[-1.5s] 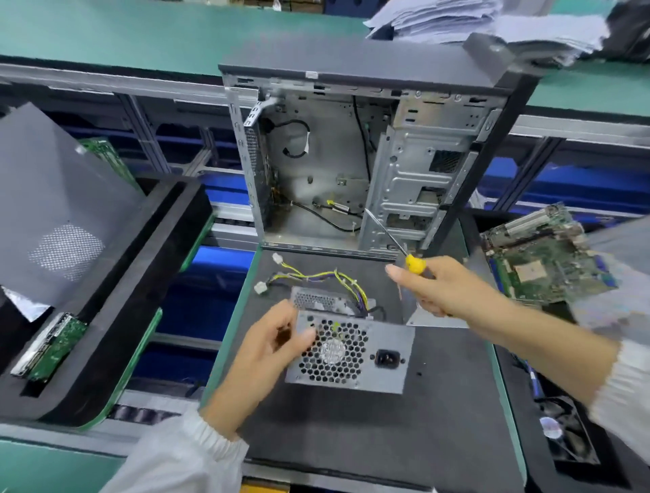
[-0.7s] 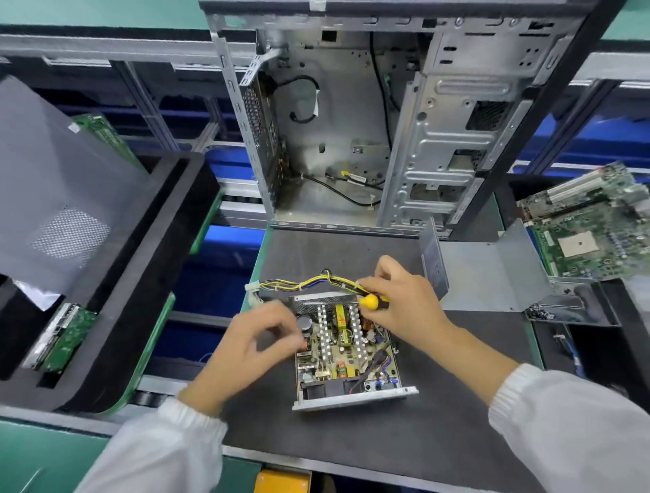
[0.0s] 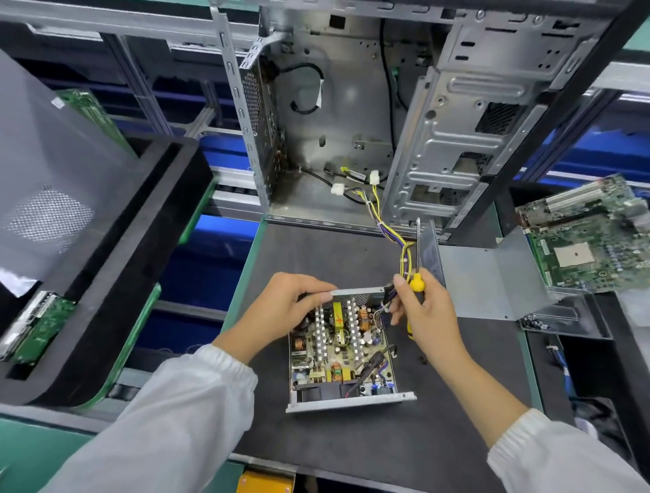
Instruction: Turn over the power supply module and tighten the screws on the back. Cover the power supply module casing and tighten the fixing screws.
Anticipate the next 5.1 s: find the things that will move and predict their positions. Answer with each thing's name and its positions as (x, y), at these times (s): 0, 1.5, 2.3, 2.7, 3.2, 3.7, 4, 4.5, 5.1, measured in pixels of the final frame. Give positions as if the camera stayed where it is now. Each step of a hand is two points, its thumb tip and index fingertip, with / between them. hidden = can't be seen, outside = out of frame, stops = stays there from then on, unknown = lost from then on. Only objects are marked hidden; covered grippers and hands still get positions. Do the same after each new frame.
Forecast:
power supply module with wires: (342, 352) (357, 353) (367, 398) stops
gray metal power supply cover: (479, 281) (479, 281) (543, 294) (510, 303) (383, 295) (353, 342) (351, 349) (351, 359) (360, 362)
yellow-handled screwdriver: (416, 284) (405, 285) (578, 253) (550, 204) (470, 298) (433, 355) (432, 366) (411, 325) (412, 314)
left hand: (328, 293)/(339, 286) (329, 296)/(338, 291) (438, 299)/(466, 249) (373, 300)/(357, 216) (293, 262)/(311, 266) (289, 302)/(302, 324) (287, 303)/(299, 342) (296, 308)/(306, 298) (369, 417)/(346, 294)
right hand: (396, 277)/(397, 292) (397, 301)/(373, 289) (572, 263)/(547, 261) (525, 160)/(478, 218) (439, 271)/(398, 263) (390, 325)/(393, 330) (387, 330)/(390, 347) (380, 311)/(377, 288) (388, 302)/(384, 291)

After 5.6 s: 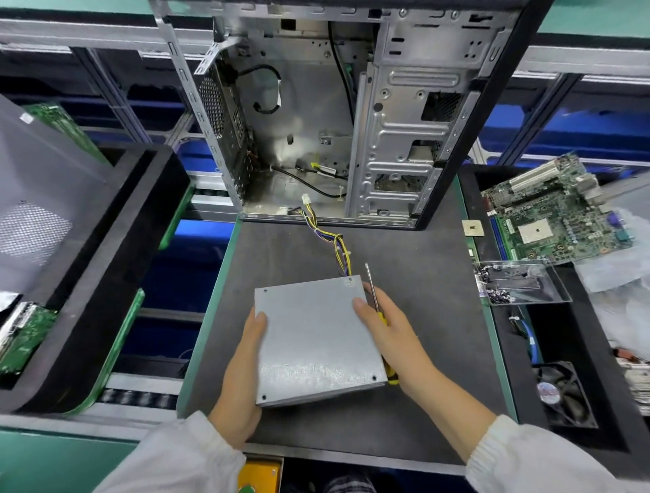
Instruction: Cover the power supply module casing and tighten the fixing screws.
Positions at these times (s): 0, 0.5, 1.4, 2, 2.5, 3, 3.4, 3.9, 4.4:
power supply module with wires: (323, 396) (322, 397) (316, 381) stops
gray metal power supply cover: (318, 338) (318, 343) (316, 341) (316, 340) (314, 346) (315, 345) (313, 345) (284, 351) (261, 352)
yellow-handled screwdriver: (382, 318) (380, 326) (392, 345) (391, 341) (391, 314) (377, 333) (384, 298) (250, 334) (233, 334)
left hand: (265, 316)/(276, 303) (267, 321)/(263, 291) (272, 317)/(283, 336) (270, 330)/(279, 356) (271, 337)/(267, 323) (263, 311)/(275, 297) (267, 325)/(276, 309) (244, 324)/(258, 312) (245, 343)/(250, 319)
right hand: (356, 299)/(350, 282) (355, 308)/(350, 284) (351, 310)/(346, 333) (350, 310)/(355, 343) (346, 326)/(360, 306) (348, 321)/(345, 299) (342, 299)/(347, 264) (273, 434)/(233, 313) (243, 428)/(228, 317)

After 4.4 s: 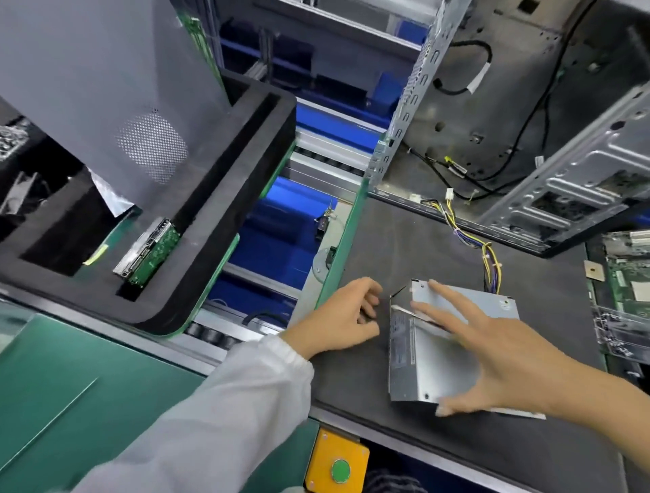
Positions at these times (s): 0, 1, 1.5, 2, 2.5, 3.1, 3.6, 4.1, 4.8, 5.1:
gray metal power supply cover: (462, 348) (484, 327) (475, 316) (472, 312) (470, 302) (440, 330) (435, 326) (440, 328) stops
yellow-handled screwdriver: (421, 318) (602, 386) (576, 355) (570, 369) (578, 340) (538, 370) (535, 369) (572, 384) (618, 353) (581, 376)
left hand: (378, 323)/(382, 301) (464, 313)/(458, 294) (455, 309)/(441, 306) (456, 290)/(440, 296) (444, 278)/(434, 279) (411, 304)/(401, 317) (406, 298)/(392, 307) (422, 303)/(400, 316) (418, 289)/(431, 261) (419, 284)/(434, 271)
right hand: (437, 419)/(410, 299) (570, 328)/(533, 336) (561, 323)/(523, 330) (568, 325)/(508, 324) (567, 314)/(529, 321) (512, 338)/(504, 346) (513, 332)/(493, 339) (521, 330)/(500, 335) (578, 339)/(579, 346) (543, 369)/(552, 367)

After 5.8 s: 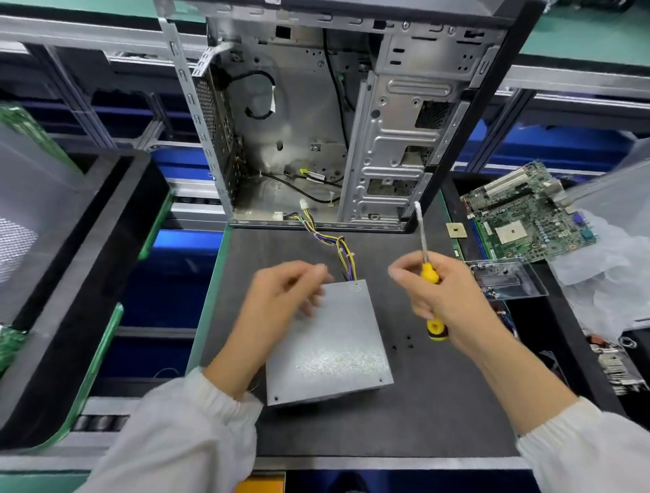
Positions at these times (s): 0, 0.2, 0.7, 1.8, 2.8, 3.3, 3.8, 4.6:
yellow-handled screwdriver: (429, 273) (390, 262) (398, 235) (395, 247) (368, 224) (385, 226) (422, 241) (407, 253)
small black screw: (365, 282) (344, 260) (355, 229) (338, 215) (337, 203) (318, 206) (357, 245) (360, 274)
left hand: (318, 269)/(329, 275) (348, 256)/(362, 264) (354, 232)/(367, 235) (335, 214)/(344, 213) (330, 202)/(341, 203) (314, 208)/(327, 208) (359, 302)/(348, 266) (366, 303)/(358, 277)
right hand: (389, 272)/(392, 276) (347, 260)/(347, 259) (358, 231)/(358, 227) (375, 242)/(396, 264) (375, 237)/(361, 197) (383, 235)/(385, 228) (424, 244)/(415, 241) (402, 251)/(391, 247)

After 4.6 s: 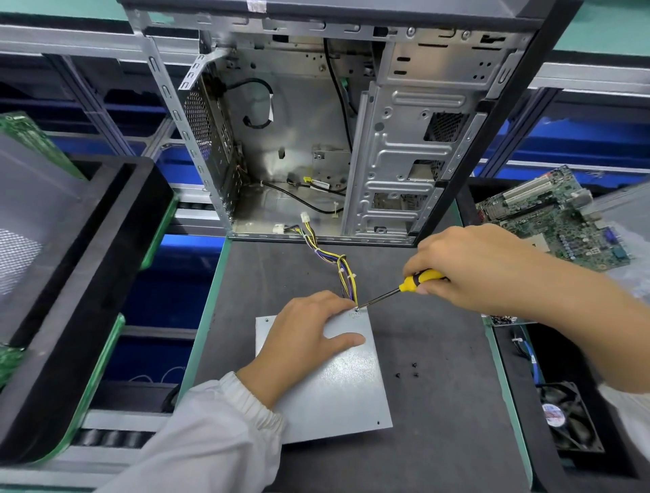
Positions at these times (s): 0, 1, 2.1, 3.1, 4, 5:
yellow-handled screwdriver: (410, 284) (399, 278) (367, 281) (366, 275) hidden (380, 279)
left hand: (366, 334)/(359, 302) (362, 316)/(356, 304) (367, 305)/(367, 296) (387, 294)/(384, 277) (390, 294)/(402, 286) (394, 299)/(391, 261)
right hand: (405, 282)/(393, 276) (396, 274)/(390, 270) (344, 255)/(368, 250) (361, 231)/(372, 236) (377, 256)/(366, 250) (376, 236)/(363, 227)

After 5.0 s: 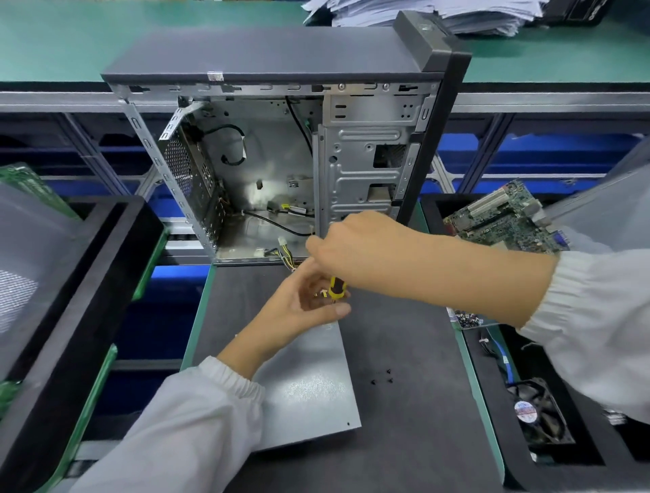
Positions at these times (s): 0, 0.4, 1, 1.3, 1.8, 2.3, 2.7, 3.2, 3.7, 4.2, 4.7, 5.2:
yellow-handled screwdriver: (337, 290) (325, 288) (330, 303) (420, 267) (451, 302) (394, 339) (399, 366) (418, 370) (416, 379) (406, 414) (386, 417) (382, 415)
small black screw: (390, 380) (390, 380) (390, 380) (379, 375) (357, 365) (330, 351) (329, 371) (336, 374) (343, 379) (351, 465) (346, 445) (348, 442)
left hand: (351, 307)/(347, 273) (346, 306)/(342, 280) (334, 291)/(306, 293) (387, 361)/(390, 348) (390, 351)/(387, 348) (331, 359)/(326, 353) (326, 366)/(324, 352) (330, 369)/(334, 355) (341, 373)/(342, 360) (344, 423)/(345, 392) (359, 430)/(352, 419) (360, 428)/(354, 425)
right hand: (331, 253)/(320, 245) (318, 253)/(333, 251) (340, 278)/(349, 277) (408, 260)/(418, 250) (450, 292)/(452, 296) (405, 333)/(397, 334) (411, 363)/(407, 365) (434, 362)/(427, 373) (428, 376)/(422, 378) (413, 426)/(400, 394) (380, 424)/(378, 392) (375, 418)/(391, 393)

